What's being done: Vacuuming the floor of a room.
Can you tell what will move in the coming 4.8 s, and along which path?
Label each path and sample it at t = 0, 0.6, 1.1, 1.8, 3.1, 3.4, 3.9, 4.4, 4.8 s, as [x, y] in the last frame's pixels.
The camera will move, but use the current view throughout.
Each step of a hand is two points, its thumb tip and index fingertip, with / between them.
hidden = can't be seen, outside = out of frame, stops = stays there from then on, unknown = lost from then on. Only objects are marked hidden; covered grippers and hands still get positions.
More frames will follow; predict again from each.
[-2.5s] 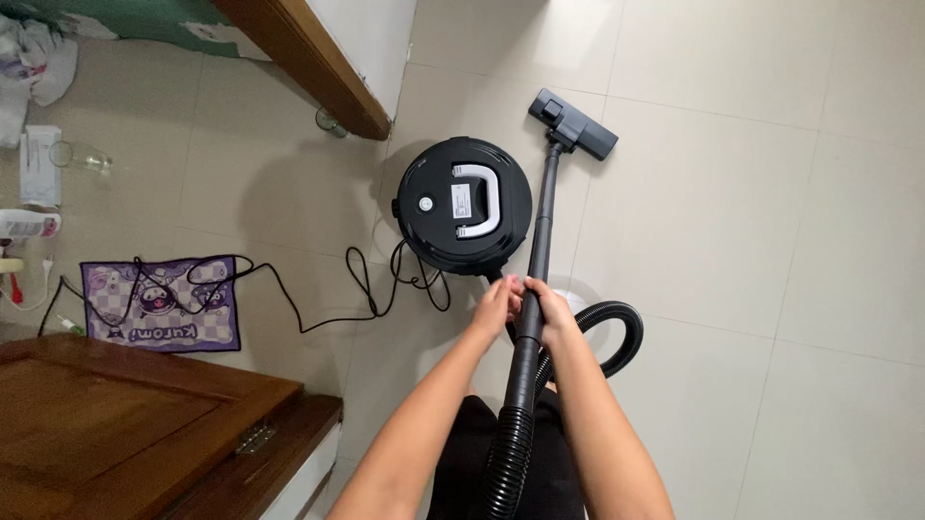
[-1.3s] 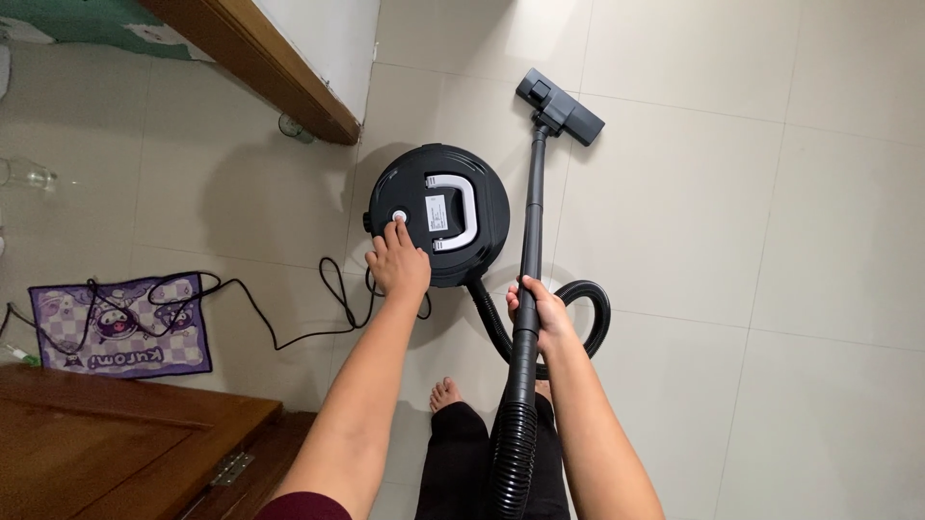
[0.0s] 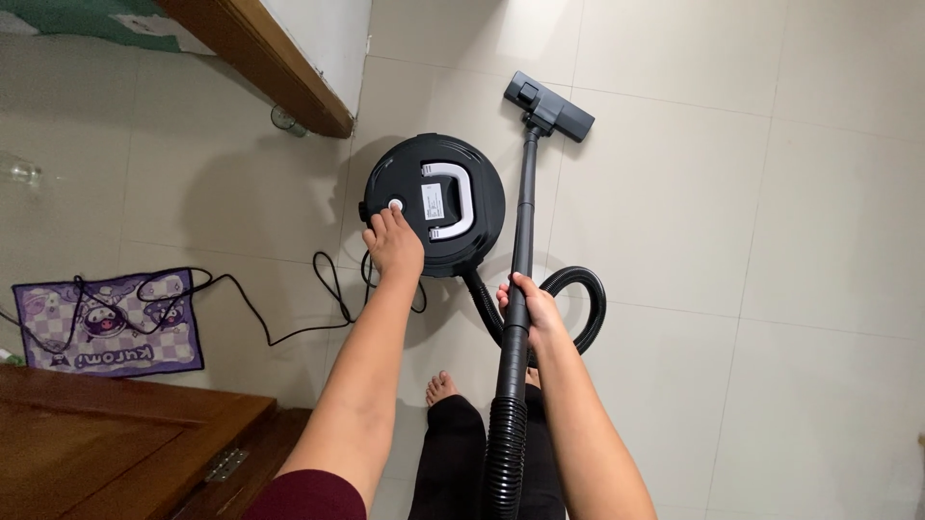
black vacuum wand with floor head and hose: [523, 243] [532, 244] [538, 245] [536, 246] [670, 213] [699, 197] [724, 148] [738, 65] [755, 23]
left hand: [401, 235]/[389, 203] [399, 238]/[382, 200] [398, 238]/[381, 199] [408, 246]/[384, 203] [696, 326]/[648, 297] [722, 290]/[676, 265] [745, 223]/[733, 231] [757, 135]/[742, 144] [779, 93]/[755, 97]
right hand: [516, 274]/[509, 281] [525, 281]/[518, 289] [531, 284]/[524, 292] [528, 286]/[522, 294] [653, 283]/[643, 288] [668, 250]/[657, 258] [688, 192]/[678, 203] [706, 121]/[693, 131] [725, 85]/[713, 97]

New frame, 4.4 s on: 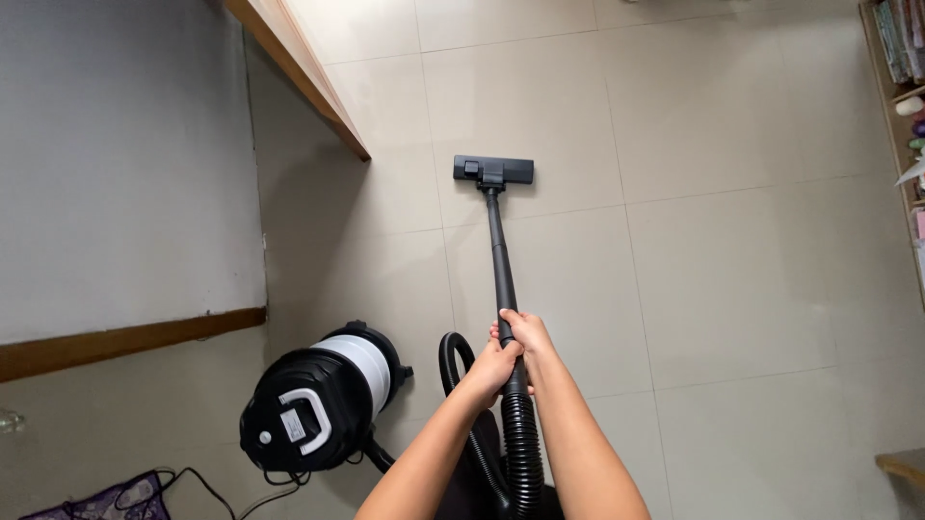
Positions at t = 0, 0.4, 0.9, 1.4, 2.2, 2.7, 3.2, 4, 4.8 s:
black vacuum wand with floor head and hose: [502, 270] [510, 225] [540, 158] [549, 149] [594, 214] [590, 154] [577, 85] [545, 37] [528, 25]
left hand: [519, 346]/[519, 344] [533, 295]/[526, 290] [591, 220]/[569, 224] [612, 221]/[562, 209] [665, 300]/[629, 285] [644, 210]/[628, 202] [615, 151]/[607, 143] [576, 97]/[569, 92] [560, 86]/[548, 81]
right hand: [503, 309]/[498, 319] [514, 267]/[509, 278] [548, 208]/[550, 219] [568, 199]/[567, 205] [611, 286]/[617, 275] [599, 216]/[608, 205] [616, 130]/[608, 138] [571, 101]/[572, 113] [557, 88]/[548, 94]

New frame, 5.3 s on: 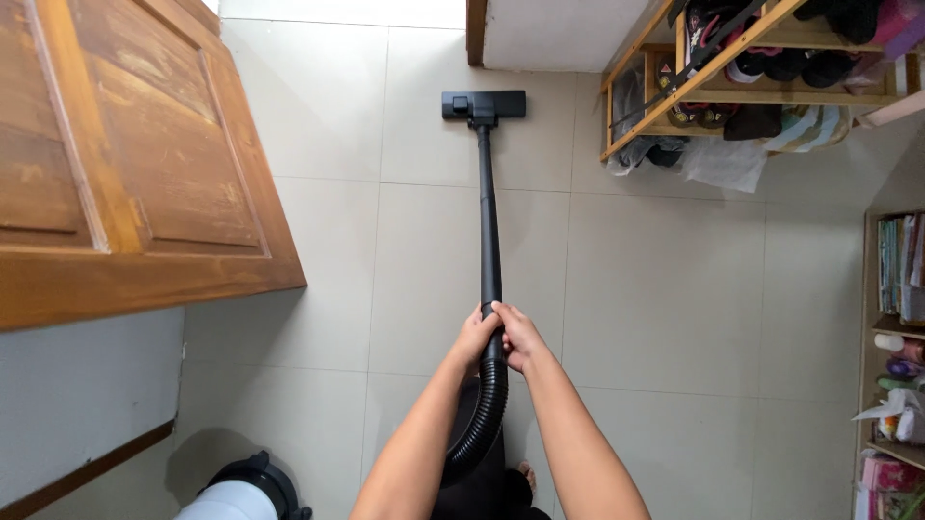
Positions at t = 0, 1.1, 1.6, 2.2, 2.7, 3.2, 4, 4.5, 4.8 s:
black vacuum wand with floor head and hose: [488, 224] [529, 367] [500, 288] [454, 201] [450, 124] [444, 114] [467, 254] [419, 203] [366, 145]
left hand: [500, 312]/[501, 305] [553, 499]/[552, 484] [532, 421]/[525, 391] [499, 298]/[490, 276] [508, 207]/[501, 196] [506, 201]/[498, 188] [552, 355]/[540, 348] [491, 276]/[485, 270] [433, 196]/[430, 197]
right hand: [497, 302]/[495, 311] [527, 423]/[524, 422] [500, 356]/[501, 354] [465, 258]/[467, 255] [469, 184]/[471, 179] [464, 172]/[465, 165] [503, 328]/[501, 316] [452, 258]/[453, 252] [405, 195]/[407, 192]

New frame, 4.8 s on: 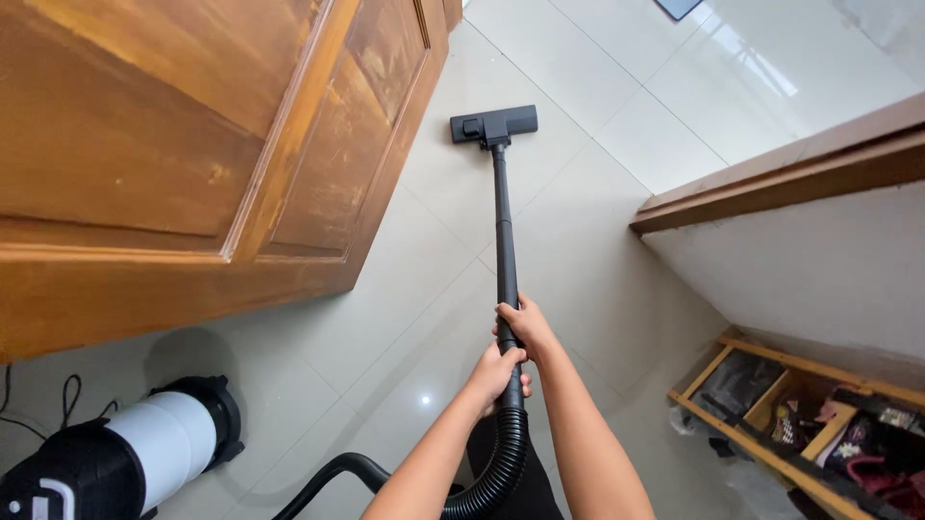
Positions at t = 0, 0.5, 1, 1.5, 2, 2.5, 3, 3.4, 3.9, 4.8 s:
black vacuum wand with floor head and hose: [506, 247] [488, 150] [474, 131] [494, 209] [489, 310] [476, 430] outside outside [589, 515] [653, 435]
left hand: [523, 354]/[519, 345] [507, 227]/[506, 228] [492, 201]/[494, 206] [513, 318]/[509, 316] [479, 434]/[476, 414] outside outside outside outside outside
right hand: [498, 309]/[501, 303] [482, 202]/[485, 204] [470, 181]/[475, 182] [487, 278]/[490, 272] [466, 373]/[467, 371] [434, 483]/[435, 482] outside outside outside [600, 466]/[593, 463]

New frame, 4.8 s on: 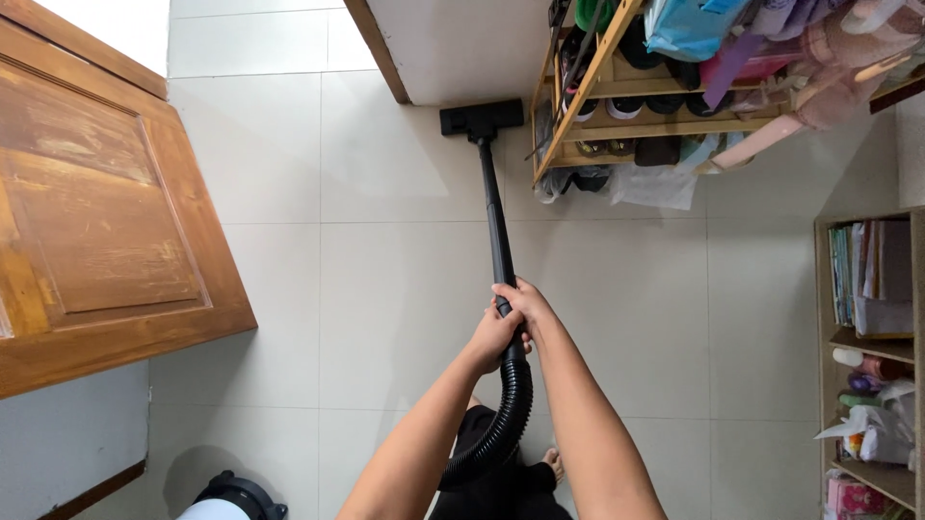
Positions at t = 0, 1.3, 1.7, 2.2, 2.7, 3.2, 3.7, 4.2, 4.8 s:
black vacuum wand with floor head and hose: [497, 224] [528, 348] [535, 405] [540, 404] [535, 381] [498, 356] [518, 355] [513, 385] [552, 506]
left hand: [522, 312]/[523, 315] [571, 488]/[570, 476] outside outside/[567, 519] outside/[569, 504] [571, 502]/[547, 470] [557, 462]/[553, 450] [544, 494]/[541, 485] outside
right hand: [495, 284]/[496, 288] [530, 442]/[531, 425] [523, 474]/[526, 458] [531, 479]/[535, 466] [534, 477]/[537, 458] [528, 467]/[527, 450] [520, 422]/[522, 418] [510, 447]/[513, 443] outside

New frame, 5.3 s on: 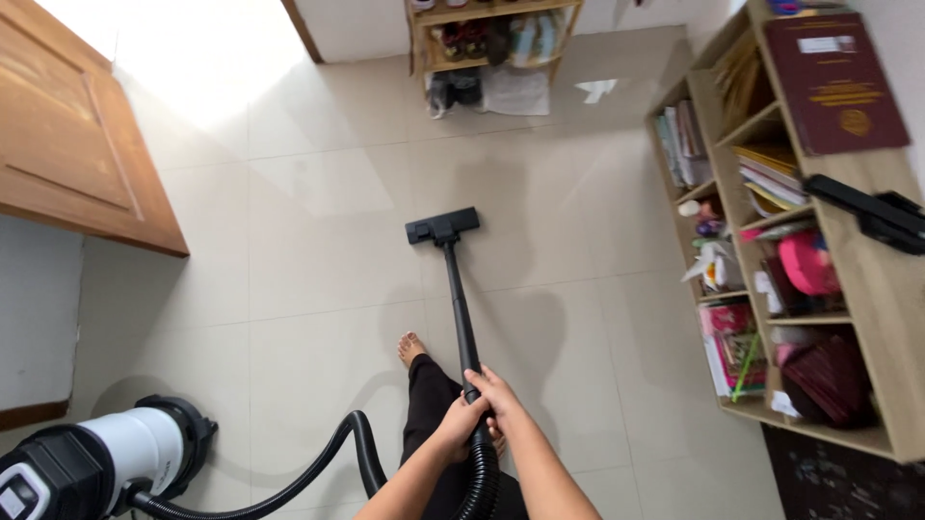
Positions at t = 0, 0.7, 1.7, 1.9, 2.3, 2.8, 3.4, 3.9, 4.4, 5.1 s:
black vacuum wand with floor head and hose: [461, 312] [469, 289] [461, 175] [458, 173] [462, 195] [491, 229] [492, 317] [481, 324] [492, 252] [508, 187]
left hand: [493, 400]/[489, 406] [484, 372]/[483, 370] [469, 247]/[453, 252] [458, 317]/[459, 305] [418, 396]/[414, 376] [480, 483]/[463, 446] [387, 513]/[372, 488] outside [448, 398]/[440, 386] [512, 319]/[503, 305]
right hand: [469, 369]/[472, 362] [465, 344]/[477, 334] [464, 218]/[466, 218] [468, 221]/[467, 219] [476, 228]/[471, 238] [524, 254]/[517, 267] [530, 329]/[515, 342] [505, 316]/[494, 329] [518, 264]/[509, 280] [525, 197]/[519, 212]

